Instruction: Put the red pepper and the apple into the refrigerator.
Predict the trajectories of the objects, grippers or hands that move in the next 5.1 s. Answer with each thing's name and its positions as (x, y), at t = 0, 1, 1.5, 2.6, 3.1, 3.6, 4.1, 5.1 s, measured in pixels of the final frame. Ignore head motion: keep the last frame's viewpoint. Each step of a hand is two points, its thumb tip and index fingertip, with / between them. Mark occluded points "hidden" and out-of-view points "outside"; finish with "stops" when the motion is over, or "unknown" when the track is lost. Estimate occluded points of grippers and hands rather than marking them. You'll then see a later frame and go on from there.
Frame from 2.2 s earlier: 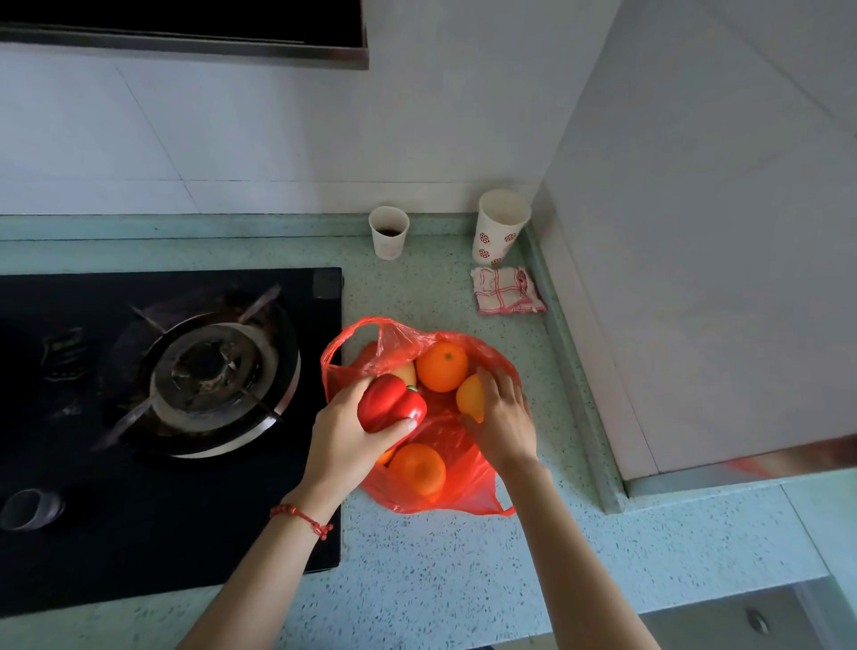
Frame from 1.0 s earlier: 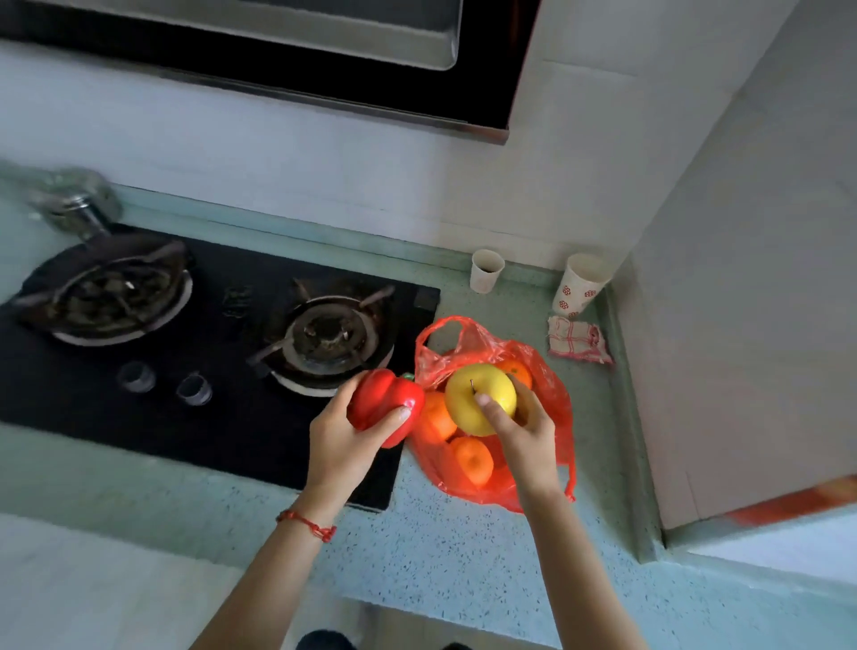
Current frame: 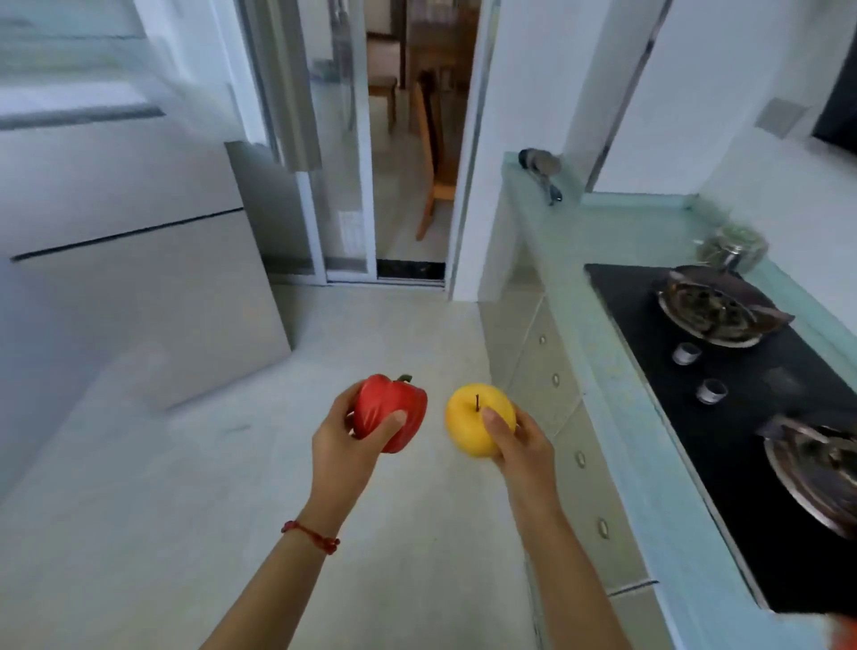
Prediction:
red bell pepper: (390, 411) outside outside outside outside outside outside outside
yellow apple: (479, 420) (97, 274) (54, 154) outside outside outside outside outside
left hand: (399, 411)/(370, 377) outside outside outside outside outside outside outside
right hand: (478, 411)/(485, 399) (94, 261)/(102, 261) (56, 142)/(58, 145) outside outside outside outside outside

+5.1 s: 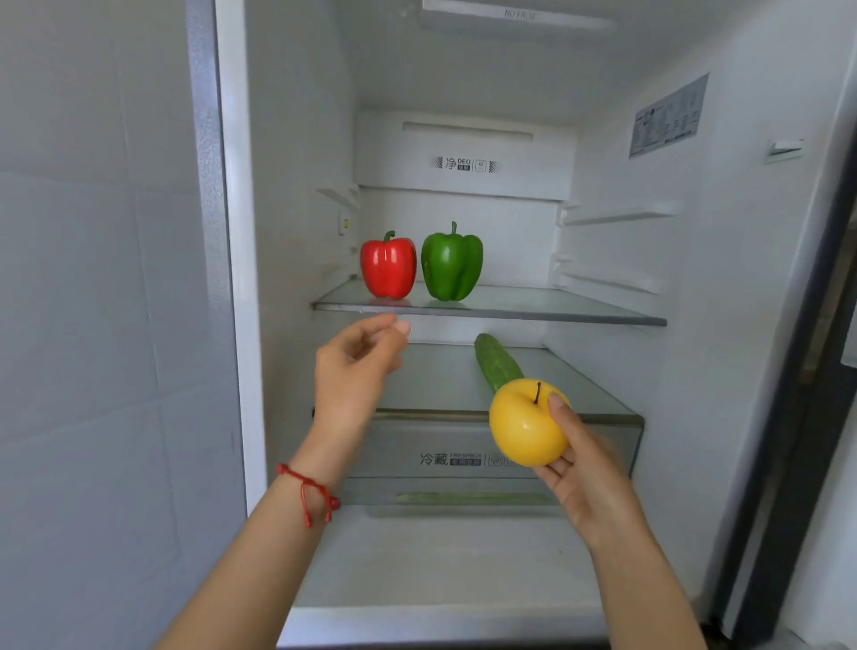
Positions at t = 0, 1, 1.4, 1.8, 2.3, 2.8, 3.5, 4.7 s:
yellow apple: (530, 422) (547, 495) (550, 504) (550, 524) (560, 569) (560, 590) (510, 497) (423, 473)
clear plastic fridge drawer: (469, 464) (469, 464) (475, 466) (479, 486) (485, 522) (491, 539) stops
left hand: (402, 325)/(403, 321) (402, 466)/(409, 483) (402, 471)/(412, 491) (394, 493)/(408, 512) (392, 525)/(405, 551) (390, 547)/(402, 573) (266, 408)/(277, 411) (243, 311)/(259, 311)
right hand: (546, 397)/(541, 402) (563, 474)/(557, 477) (566, 482)/(561, 485) (567, 500)/(564, 503) (587, 542)/(578, 538) (589, 562)/(581, 557) (536, 465)/(530, 466) (406, 445)/(419, 449)

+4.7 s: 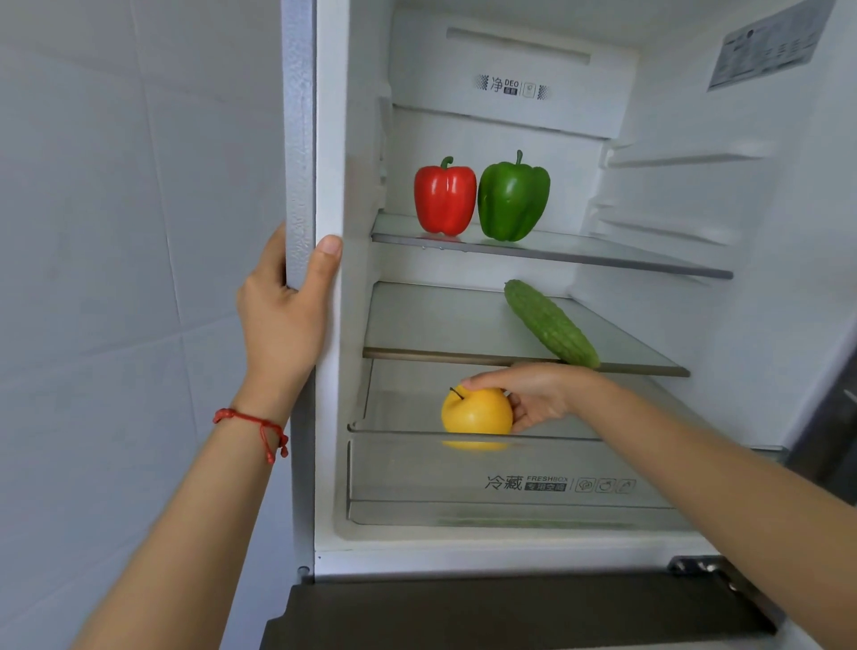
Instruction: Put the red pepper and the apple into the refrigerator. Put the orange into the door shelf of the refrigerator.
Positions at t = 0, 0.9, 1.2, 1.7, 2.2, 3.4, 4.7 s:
yellow apple: (477, 415) (472, 443) (464, 453) (464, 453) (464, 453) (464, 453) hidden
left hand: (324, 233)/(325, 236) (321, 234)/(320, 229) (326, 233)/(321, 224) (374, 341)/(328, 290) (504, 563)/(493, 512) outside unknown
right hand: (460, 387)/(467, 392) (454, 406)/(475, 423) (470, 392)/(487, 394) (535, 408)/(531, 382) (612, 585)/(604, 535) outside unknown

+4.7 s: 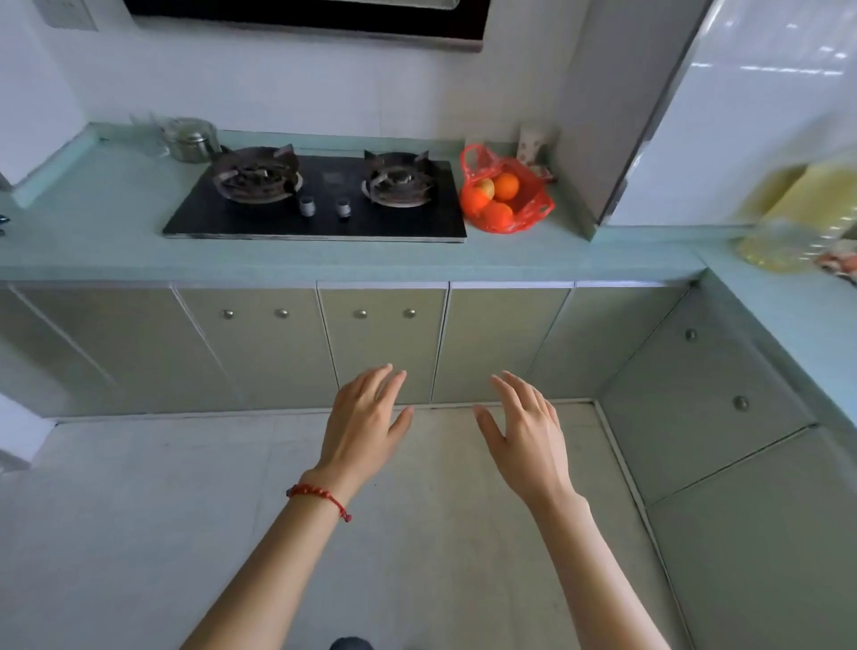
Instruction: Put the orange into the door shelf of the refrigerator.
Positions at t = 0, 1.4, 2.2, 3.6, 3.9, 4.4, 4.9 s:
orange: (475, 197) (475, 197) (475, 197) (484, 177) (485, 166) (483, 172) (456, 219)
orange: (497, 214) (497, 214) (497, 214) (510, 196) (514, 183) (521, 182) (487, 202)
left hand: (408, 403)/(398, 382) (495, 177)/(485, 179) (491, 187)/(482, 181) (492, 171)/(481, 167) (495, 157)/(483, 160) (493, 155)/(471, 167) (466, 196)/(436, 217)
right hand: (480, 404)/(492, 386) (518, 182)/(524, 179) (512, 179)/(516, 180) (503, 189)/(515, 187) (510, 175)/(521, 175) (519, 176)/(521, 173) (485, 196)/(478, 191)

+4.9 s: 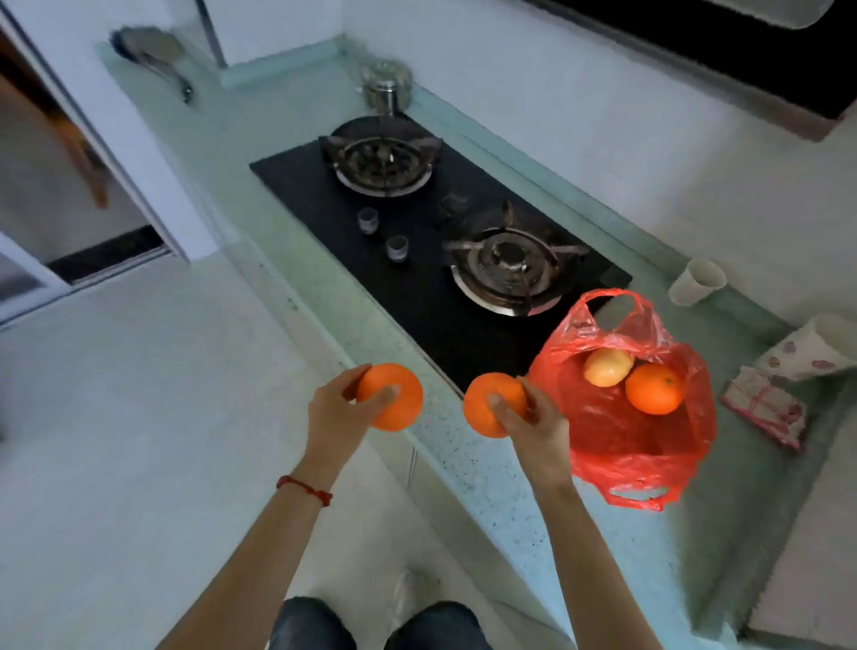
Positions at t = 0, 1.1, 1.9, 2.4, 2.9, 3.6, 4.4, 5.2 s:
orange: (390, 397) outside outside hidden hidden hidden hidden hidden
orange: (495, 405) outside outside outside hidden hidden hidden outside
left hand: (399, 386)/(378, 365) outside outside unknown
right hand: (489, 396)/(509, 374) outside outside outside unknown

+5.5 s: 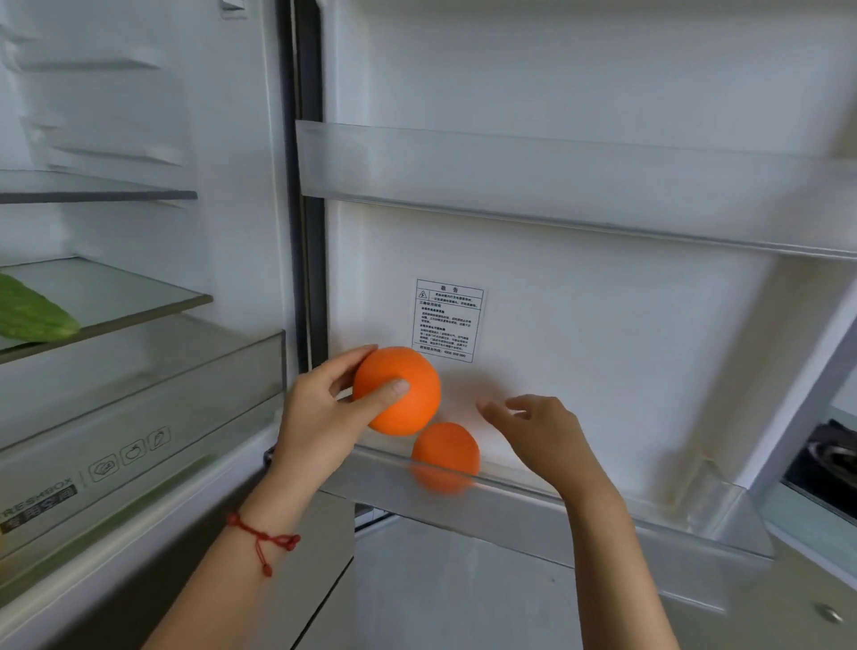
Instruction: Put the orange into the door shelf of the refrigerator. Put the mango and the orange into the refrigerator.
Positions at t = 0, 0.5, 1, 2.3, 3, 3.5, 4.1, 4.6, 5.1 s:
orange: (396, 390) (561, 427) (559, 473) (590, 493) hidden hidden hidden hidden hidden
left hand: (413, 382)/(386, 340) (597, 423)/(569, 386) (596, 456)/(581, 438) outside outside outside outside outside outside
right hand: (479, 398)/(502, 394) (656, 427)/(656, 409) (676, 433)/(667, 415) outside unknown

